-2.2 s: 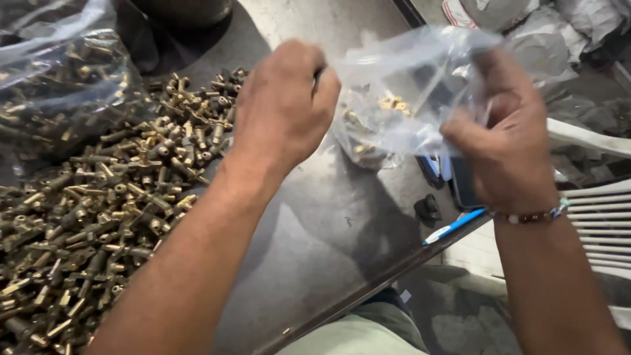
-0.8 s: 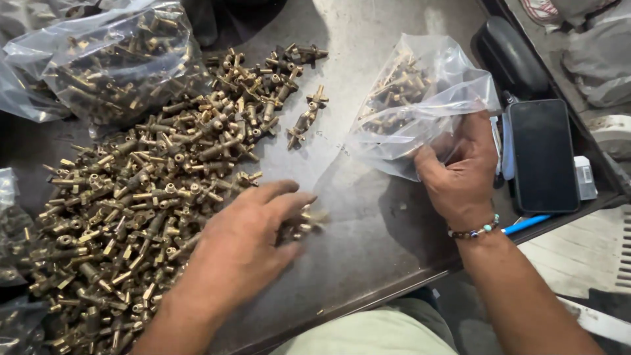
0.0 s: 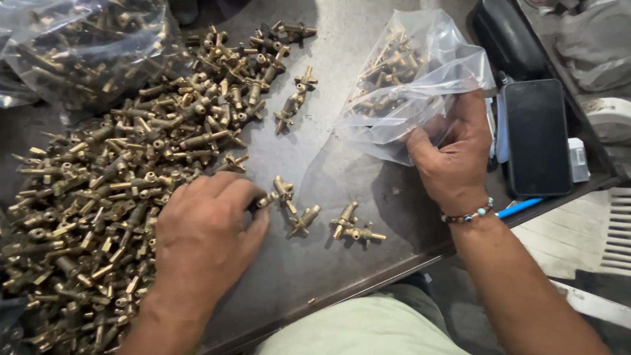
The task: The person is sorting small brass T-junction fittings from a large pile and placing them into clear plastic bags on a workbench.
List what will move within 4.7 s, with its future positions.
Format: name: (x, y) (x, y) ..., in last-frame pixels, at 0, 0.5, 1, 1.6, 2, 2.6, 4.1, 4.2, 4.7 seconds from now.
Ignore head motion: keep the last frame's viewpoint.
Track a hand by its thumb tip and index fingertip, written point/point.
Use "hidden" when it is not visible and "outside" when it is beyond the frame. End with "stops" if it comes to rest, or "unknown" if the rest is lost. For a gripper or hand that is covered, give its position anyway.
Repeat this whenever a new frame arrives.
clear plastic bag: (412, 87) (413, 90) (415, 88) (434, 67) (469, 32) (470, 74) (430, 77) (434, 74) (454, 64)
handful of brass fittings: (320, 215) (344, 216) (368, 208) (379, 157) (493, 47) hidden hidden hidden hidden
handful of brass fittings: hidden hidden hidden hidden hidden (317, 93) (357, 194) (364, 183) (389, 137)
left hand: (267, 215)/(261, 194) (356, 242)/(323, 177) (382, 240)/(380, 186) (420, 185)/(404, 155) (496, 74)/(469, 25) (330, 19)/outside (372, 241)/(376, 157) (378, 227)/(384, 167) (435, 148)/(426, 126)
right hand: (410, 128)/(444, 70) (409, 130)/(450, 65) (419, 129)/(459, 63) (440, 131)/(480, 20) (455, 126)/(490, 35) (491, 103)/(552, 30) (442, 117)/(494, 59) (442, 118)/(497, 62) (454, 121)/(504, 36)

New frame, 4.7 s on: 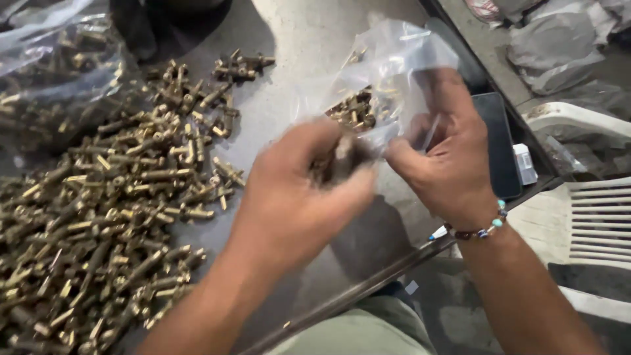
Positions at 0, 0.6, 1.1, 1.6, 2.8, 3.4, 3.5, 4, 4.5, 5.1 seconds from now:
clear plastic bag: (385, 89) (394, 97) (366, 105) (365, 107) (365, 105) (357, 114) (350, 103) (371, 106) (360, 105) (360, 103)
handful of brass fittings: hidden hidden (265, 213) (274, 222) (286, 222) (287, 224) (301, 194) hidden hidden hidden
handful of brass fittings: hidden hidden hidden hidden hidden hidden hidden hidden (257, 180) (278, 189)
left hand: (373, 169)/(364, 148) (258, 134)/(254, 94) (250, 212)/(255, 168) (228, 217)/(235, 186) (302, 243)/(288, 186) (322, 236)/(305, 208) (348, 207)/(328, 174) (287, 118)/(270, 84) (260, 189)/(252, 135) (236, 95)/(236, 66)
right hand: (394, 139)/(422, 60) (398, 133)/(441, 61) (380, 145)/(415, 77) (379, 144)/(411, 80) (374, 144)/(405, 78) (381, 137)/(401, 72) (371, 142)/(389, 67) (390, 133)/(418, 64) (378, 137)/(405, 79) (378, 130)/(406, 76)

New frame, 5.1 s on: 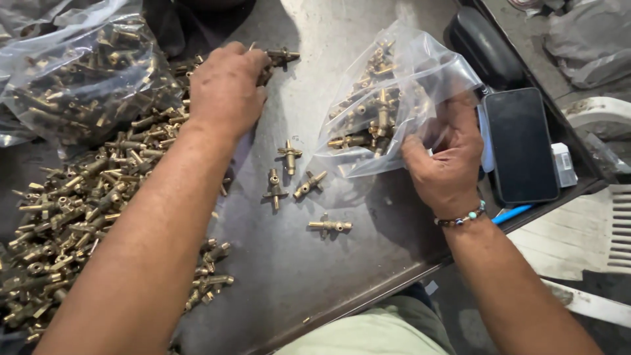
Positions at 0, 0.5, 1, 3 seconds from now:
clear plastic bag: (389, 104) (387, 105) (385, 111) outside
handful of brass fittings: (301, 187) (307, 191) (326, 208) hidden
left hand: (262, 91)/(264, 62) (333, 229)/(301, 153) (342, 230)/(329, 214) outside
right hand: (406, 132)/(440, 77) (404, 138)/(434, 77) (408, 143)/(434, 69) outside

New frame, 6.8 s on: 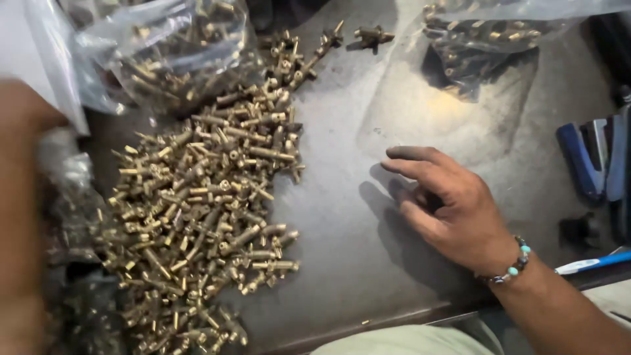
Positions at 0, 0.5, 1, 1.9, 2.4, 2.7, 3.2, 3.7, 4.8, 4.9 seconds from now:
clear plastic bag: (44, 59) (30, 101) (16, 138) (366, 233) (382, 255) (522, 234) (524, 260) (455, 244) (488, 205) (503, 216)
handful of brass fittings: hidden hidden hidden hidden hidden hidden hidden hidden (342, 315) (370, 328)
right hand: (398, 204)/(381, 169) (400, 207)/(381, 173) (400, 209)/(387, 170) (482, 276)/(454, 259) (503, 255)/(504, 248) (590, 239)/(614, 210) (432, 301)/(432, 250) (463, 282)/(487, 282) (464, 242)/(468, 213) (466, 251)/(468, 224)

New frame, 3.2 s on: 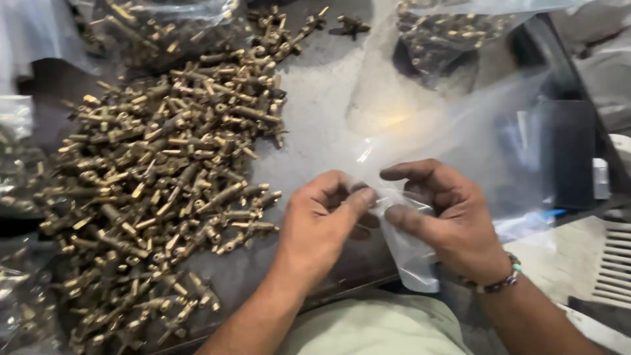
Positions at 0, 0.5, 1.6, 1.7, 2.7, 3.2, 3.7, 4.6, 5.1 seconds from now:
clear plastic bag: (458, 173) (409, 172) (431, 153) (442, 157) (359, 217) (359, 200) (359, 179) (364, 202) (397, 178)
handful of brass fittings: hidden hidden (323, 215) (348, 216) (263, 224) (255, 205) (246, 181) (212, 249) (212, 249)
left hand: (372, 197)/(374, 196) (322, 183)/(322, 197) (311, 247)/(316, 198) (315, 261)/(312, 211) (312, 308)/(308, 265) unknown
right hand: (392, 218)/(391, 178) (414, 207)/(433, 200) (413, 185)/(416, 162) (415, 190)/(416, 167) unknown

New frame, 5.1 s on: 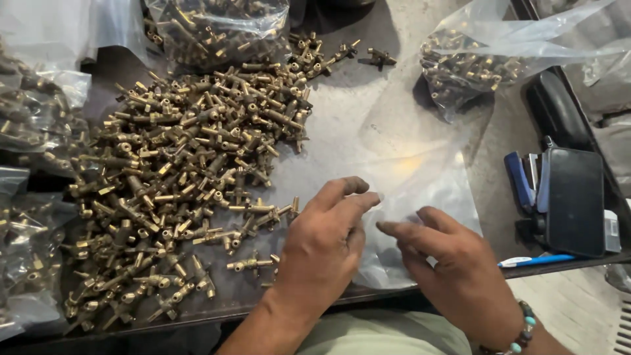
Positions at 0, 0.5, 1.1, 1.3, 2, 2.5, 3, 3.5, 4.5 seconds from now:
clear plastic bag: (414, 212) (398, 195) (433, 177) (424, 175) (487, 158) (481, 163) (471, 162) (416, 186) (425, 187)
handful of brass fittings: (261, 232) (261, 232) (293, 236) (277, 254) (326, 240) (339, 242) (356, 244) (343, 244) (393, 207)
left hand: (363, 232)/(374, 196) (334, 236)/(361, 214) (310, 227)/(319, 185) (255, 300)/(264, 217) (276, 250)/(275, 224) (309, 203)/(319, 190) (355, 281)/(372, 242) (346, 277)/(356, 255) (350, 217)/(375, 200)
right hand: (408, 251)/(386, 222) (426, 246)/(416, 201) (455, 222)/(454, 163) (447, 217)/(448, 159) (505, 192)/(526, 140) (495, 196)/(517, 145) (488, 201)/(510, 146) (430, 212)/(427, 159) (408, 226)/(410, 173)

